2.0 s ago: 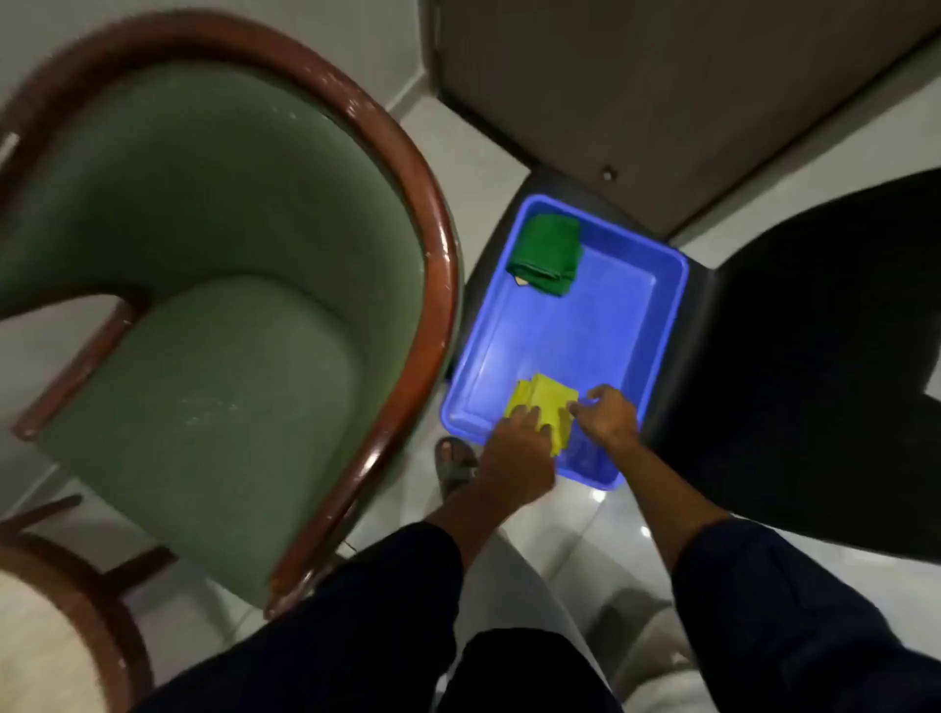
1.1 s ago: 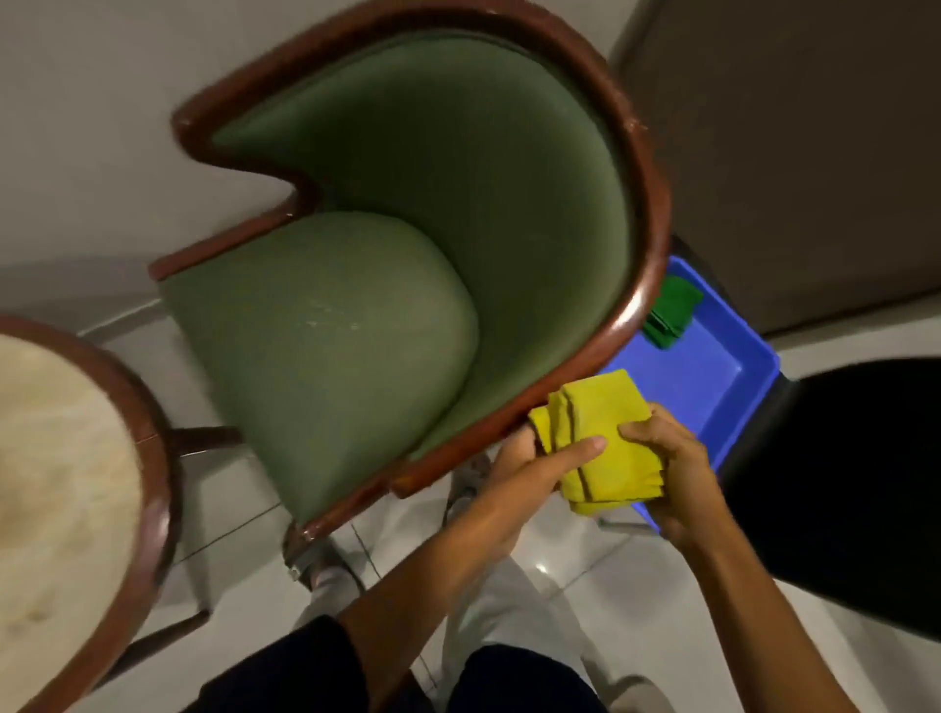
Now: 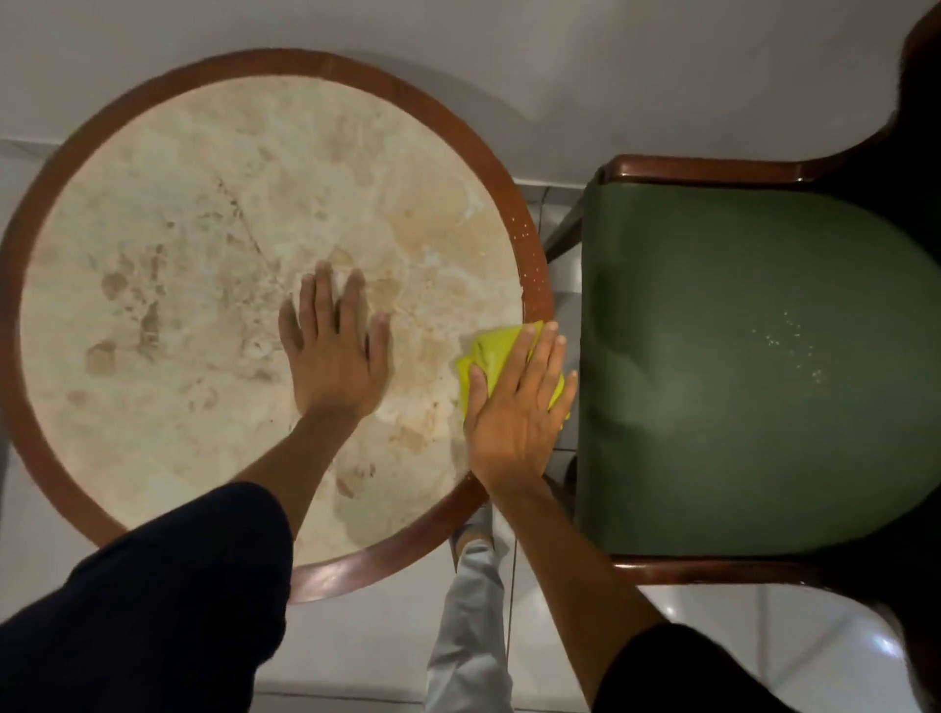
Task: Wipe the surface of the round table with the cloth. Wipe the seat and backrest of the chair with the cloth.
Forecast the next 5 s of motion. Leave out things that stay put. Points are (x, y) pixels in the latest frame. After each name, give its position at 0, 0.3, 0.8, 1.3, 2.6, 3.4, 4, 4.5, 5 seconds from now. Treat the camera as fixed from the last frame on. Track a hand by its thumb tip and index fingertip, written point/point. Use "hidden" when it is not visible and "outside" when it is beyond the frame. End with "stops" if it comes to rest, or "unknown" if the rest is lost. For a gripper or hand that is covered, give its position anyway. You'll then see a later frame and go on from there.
folded yellow cloth: (512, 370) (498, 248) (483, 166) (525, 313) (506, 256) (513, 200) (631, 341) (717, 432) (822, 412)
left hand: (378, 318)/(350, 274) (376, 318)/(348, 276) (376, 316)/(350, 274) (441, 369)/(437, 329) (357, 285)/(322, 245) (356, 287)/(323, 248) (409, 310)/(411, 277) (707, 422)/(705, 403) (769, 381)/(754, 334)
right hand: (480, 365)/(534, 334) (461, 251)/(492, 207) (508, 114)/(511, 141) (535, 314)/(552, 313) (468, 272)/(503, 225) (476, 210)/(509, 168) (622, 340)/(648, 318) (745, 449)/(788, 433) (820, 397)/(868, 394)

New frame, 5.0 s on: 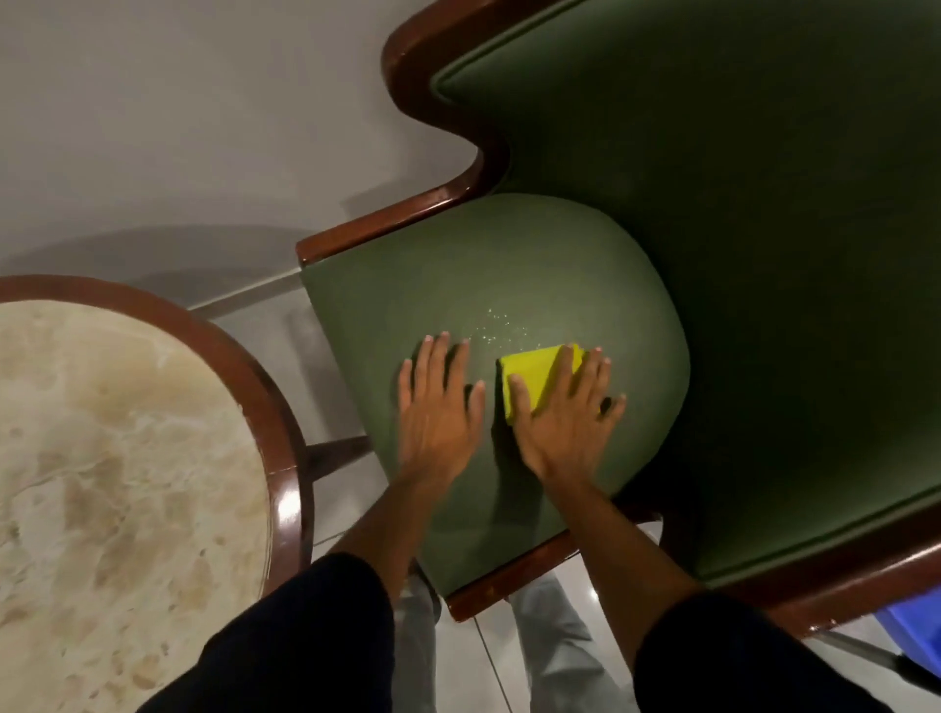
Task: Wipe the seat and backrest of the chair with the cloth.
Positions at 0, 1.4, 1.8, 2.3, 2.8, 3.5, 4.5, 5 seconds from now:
folded yellow cloth: (543, 382) (541, 288) (406, 469) (418, 378) (477, 449) (480, 547) outside outside
left hand: (480, 382)/(461, 345) (358, 286)/(359, 249) (338, 304)/(349, 265) (340, 317)/(355, 280) (376, 375)/(376, 344) (468, 557)/(441, 542) outside outside/(889, 330)
right hand: (527, 374)/(574, 348) (500, 309)/(519, 265) (411, 512)/(381, 480) (413, 426)/(393, 376) (435, 482)/(458, 426) (480, 580)/(500, 541) outside outside

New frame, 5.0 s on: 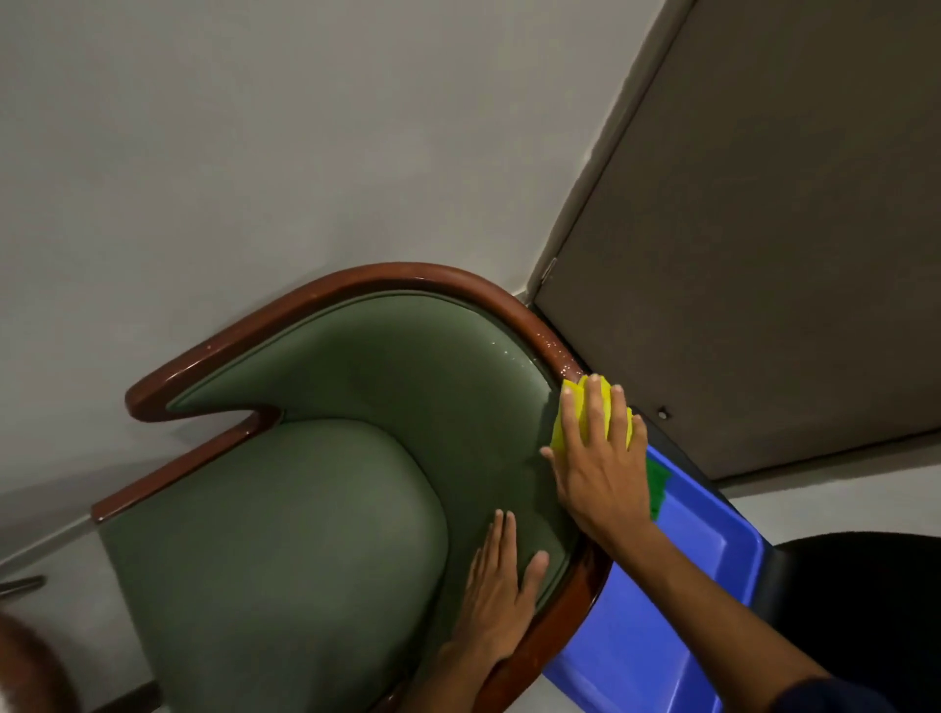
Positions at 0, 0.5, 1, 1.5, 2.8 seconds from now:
folded yellow cloth: (593, 416) (514, 300) (600, 452) (603, 462) (581, 468)
left hand: (540, 554)/(503, 510) (547, 551)/(510, 505) (545, 553)/(509, 509) (514, 611)/(511, 543) (507, 627)/(487, 598)
right hand: (546, 451)/(574, 392) (488, 345)/(481, 297) (567, 507)/(561, 468) (574, 512)/(572, 463) (544, 501)/(572, 458)

